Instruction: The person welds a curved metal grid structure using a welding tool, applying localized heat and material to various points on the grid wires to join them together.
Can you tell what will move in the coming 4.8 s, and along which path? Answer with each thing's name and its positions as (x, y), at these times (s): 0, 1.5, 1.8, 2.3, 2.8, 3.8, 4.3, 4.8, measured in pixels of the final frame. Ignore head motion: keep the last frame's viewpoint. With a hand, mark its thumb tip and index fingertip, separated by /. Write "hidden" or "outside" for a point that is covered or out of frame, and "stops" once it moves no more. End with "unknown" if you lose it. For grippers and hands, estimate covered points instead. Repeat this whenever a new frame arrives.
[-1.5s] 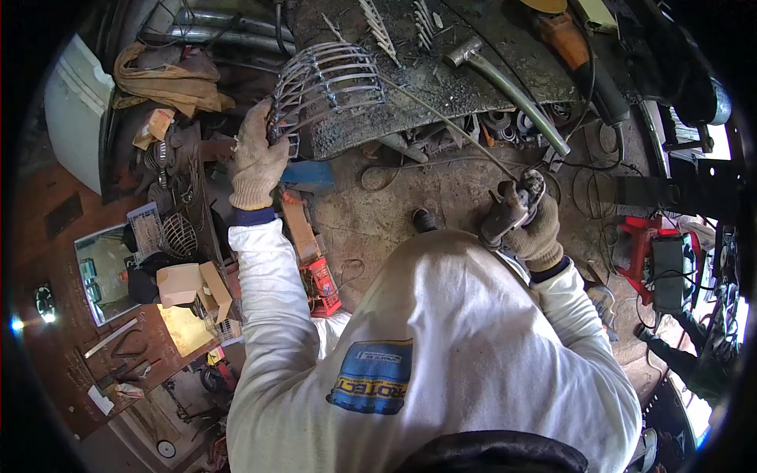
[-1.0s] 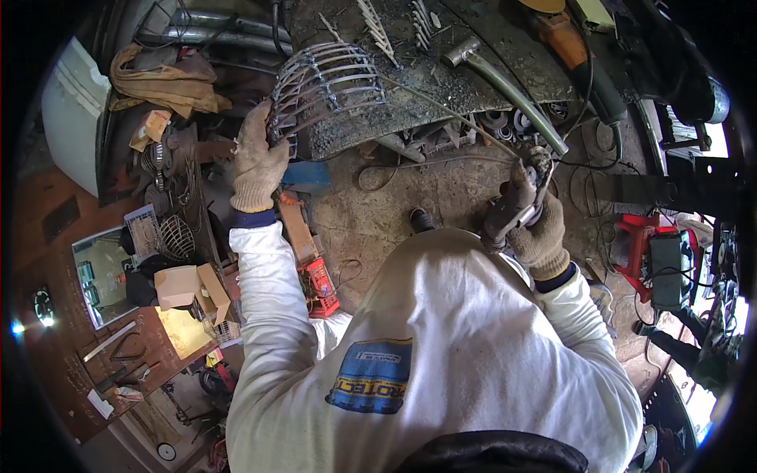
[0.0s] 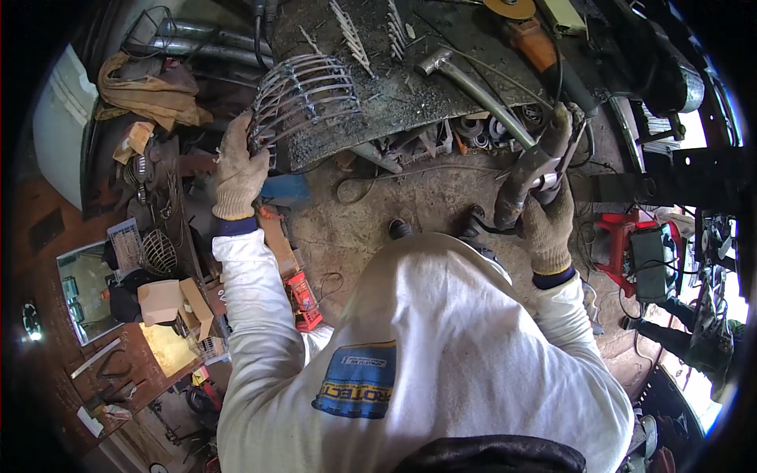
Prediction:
curved metal wire grid: (304, 95) (326, 100) (323, 97) (318, 100) (306, 97) (311, 98) stops
welding electrode holder with rod: (538, 160) (537, 189) (532, 222) (535, 229) (532, 224) (536, 222) (538, 221) (531, 221)
left hand: (260, 147)/(249, 114) (264, 120)/(273, 87) (262, 112)/(273, 84) (254, 118)/(259, 91) (249, 111)/(250, 90) (251, 117)/(251, 90) (256, 123)/(258, 94) (252, 124)/(259, 93)
right hand: (524, 193)/(531, 167) (516, 216)/(521, 187) (496, 235)/(510, 205) (505, 238)/(515, 211) (508, 225)/(509, 213) (508, 220)/(503, 206) (508, 235)/(515, 201) (508, 233)/(507, 202)

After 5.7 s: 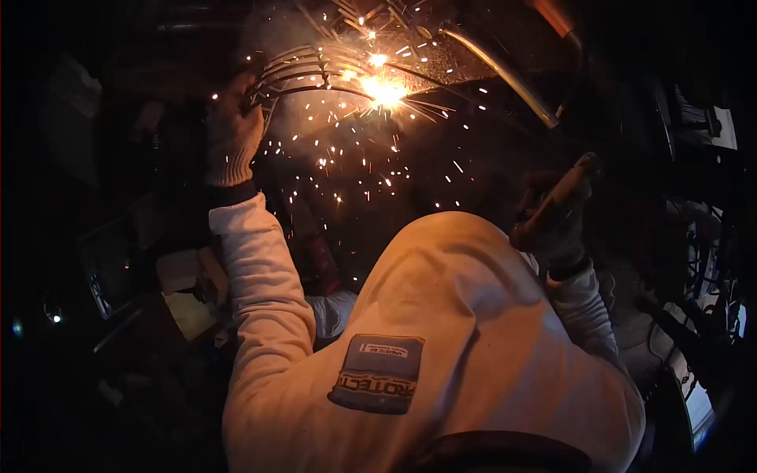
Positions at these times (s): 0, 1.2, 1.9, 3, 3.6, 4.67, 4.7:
welding electrode holder with rod: (561, 199) (540, 193) (544, 185) (546, 184) (527, 181) hidden hidden
left hand: (260, 95)/(257, 75) (247, 94)/(248, 76) (250, 106)/(250, 76) (248, 111)/(247, 86) (248, 109)/(248, 79) stops
right hand: (546, 197)/(531, 186) (517, 216)/(520, 185) (517, 209)/(519, 189) (531, 198)/(522, 183) (504, 210)/(510, 168) (514, 203)/(508, 171) (516, 202)/(508, 172)

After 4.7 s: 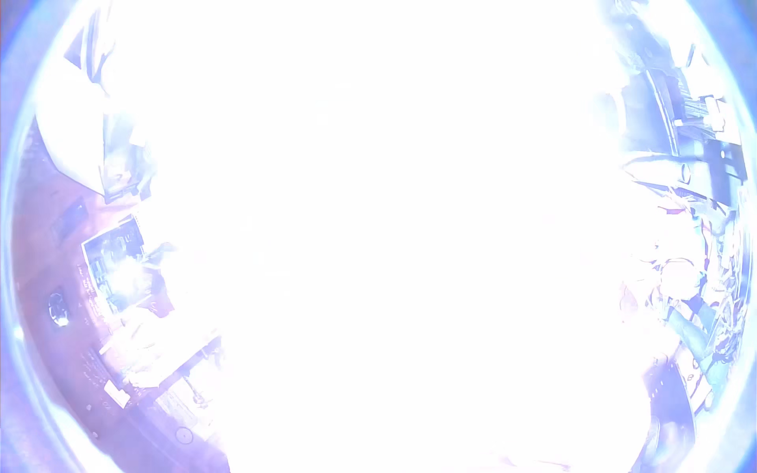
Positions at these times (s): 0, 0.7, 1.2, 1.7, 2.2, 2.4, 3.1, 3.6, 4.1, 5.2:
welding electrode holder with rod: hidden (533, 177) (527, 172) (536, 164) (537, 166) (534, 166) (528, 162) (535, 168) (522, 164) (514, 165)
left hand: (255, 100)/(255, 77) (256, 106)/(254, 77) (256, 103)/(258, 80) (261, 94)/(261, 81) (260, 96)/(257, 73) (257, 98)/(256, 72) (257, 95)/(262, 80) (276, 110)/(272, 86) (266, 116)/(265, 84) (253, 110)/(256, 77)
right hand: (523, 197)/(516, 167) (512, 203)/(517, 169) (520, 198)/(514, 165) (530, 200)/(516, 162) (523, 186)/(522, 159) (517, 192)/(517, 160) (512, 188)/(509, 169) (517, 187)/(518, 167) (506, 194)/(509, 162) (498, 191)/(500, 161)

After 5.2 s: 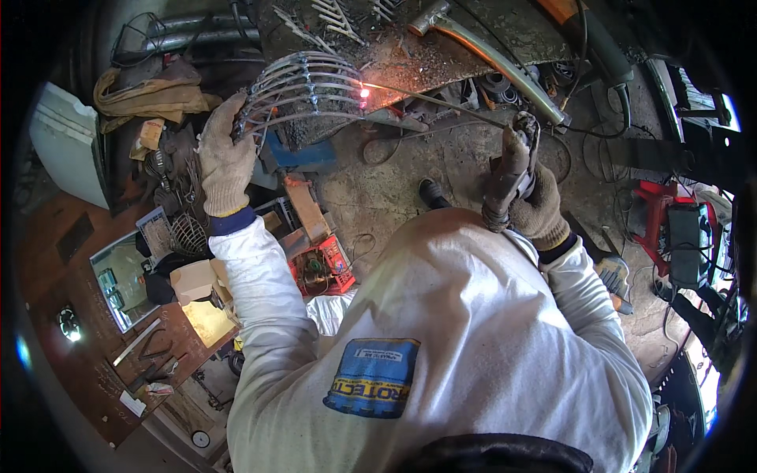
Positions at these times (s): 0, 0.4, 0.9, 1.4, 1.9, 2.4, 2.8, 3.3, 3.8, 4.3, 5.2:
curved metal wire grid: (302, 89) (297, 87) (308, 89) (307, 90) (301, 90) (309, 95) (307, 92) (307, 93) (310, 97) (303, 115) (303, 111)
welding electrode holder with rod: (512, 168) (516, 162) (525, 166) (518, 168) (513, 164) (527, 164) (520, 165) (512, 165) (527, 161) (523, 171) (504, 170)
left hand: (240, 128)/(239, 95) (245, 115)/(251, 103) (259, 121)/(251, 95) (248, 128)/(245, 99) (234, 130)/(231, 112) (252, 120)/(249, 101) (253, 128)/(244, 101) (248, 129)/(245, 108) (254, 124)/(253, 102) (254, 155)/(247, 123) (245, 147)/(243, 108)
right hand: (496, 196)/(497, 163) (505, 198)/(499, 165) (511, 191)/(506, 164) (500, 198)/(501, 165) (500, 195)/(495, 176) (504, 194)/(493, 161) (503, 191)/(500, 168) (495, 190)/(494, 164) (511, 193)/(502, 183) (507, 201)/(504, 174) (489, 200)/(491, 165)

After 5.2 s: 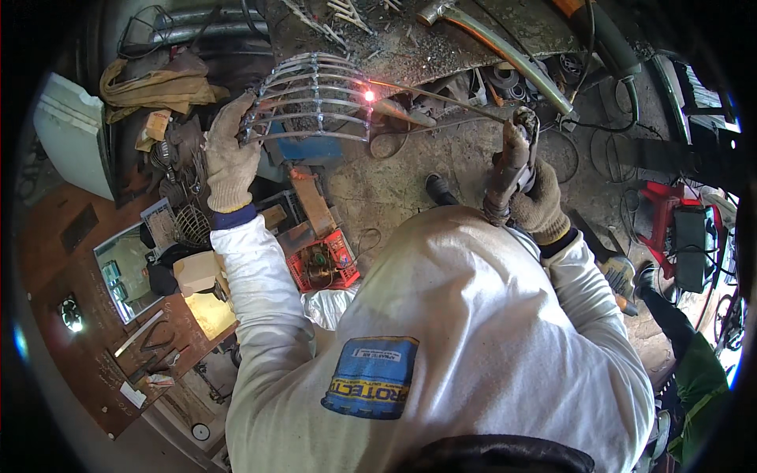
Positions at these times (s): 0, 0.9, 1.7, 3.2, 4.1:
right hand: (498, 192)/(500, 157) (495, 190)/(496, 157) (494, 195)/(499, 161) (496, 186)/(496, 161) (506, 178)/(501, 158)

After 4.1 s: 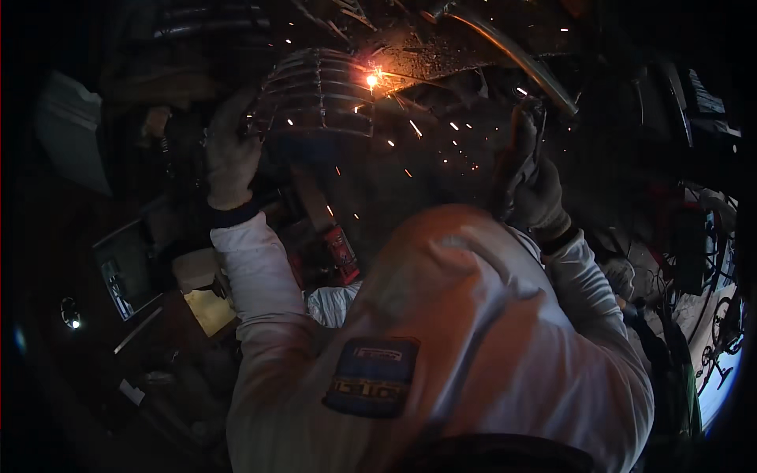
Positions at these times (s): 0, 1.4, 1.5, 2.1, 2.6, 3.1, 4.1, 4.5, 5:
curved metal wire grid: (312, 95) (315, 99) (314, 98) (313, 101) (308, 106) (321, 116) stops
welding electrode holder with rod: (523, 151) (522, 158) (518, 161) (510, 165) (507, 169) (530, 161) (510, 160) (513, 160) (516, 160)
left hand: (253, 120)/(251, 91) (257, 123)/(254, 96) (255, 124)/(252, 95) (255, 129)/(253, 100) (263, 132)/(259, 107) (261, 147)/(262, 113) (271, 161)/(266, 127) (274, 156)/(269, 126) (283, 146)/(266, 123)
right hand: (509, 179)/(504, 158) (507, 189)/(500, 162) (508, 189)/(508, 159) (497, 188)/(497, 167) (494, 197)/(491, 181) (515, 190)/(511, 165) (499, 193)/(496, 166) (497, 188)/(495, 173) (507, 184)/(498, 170)

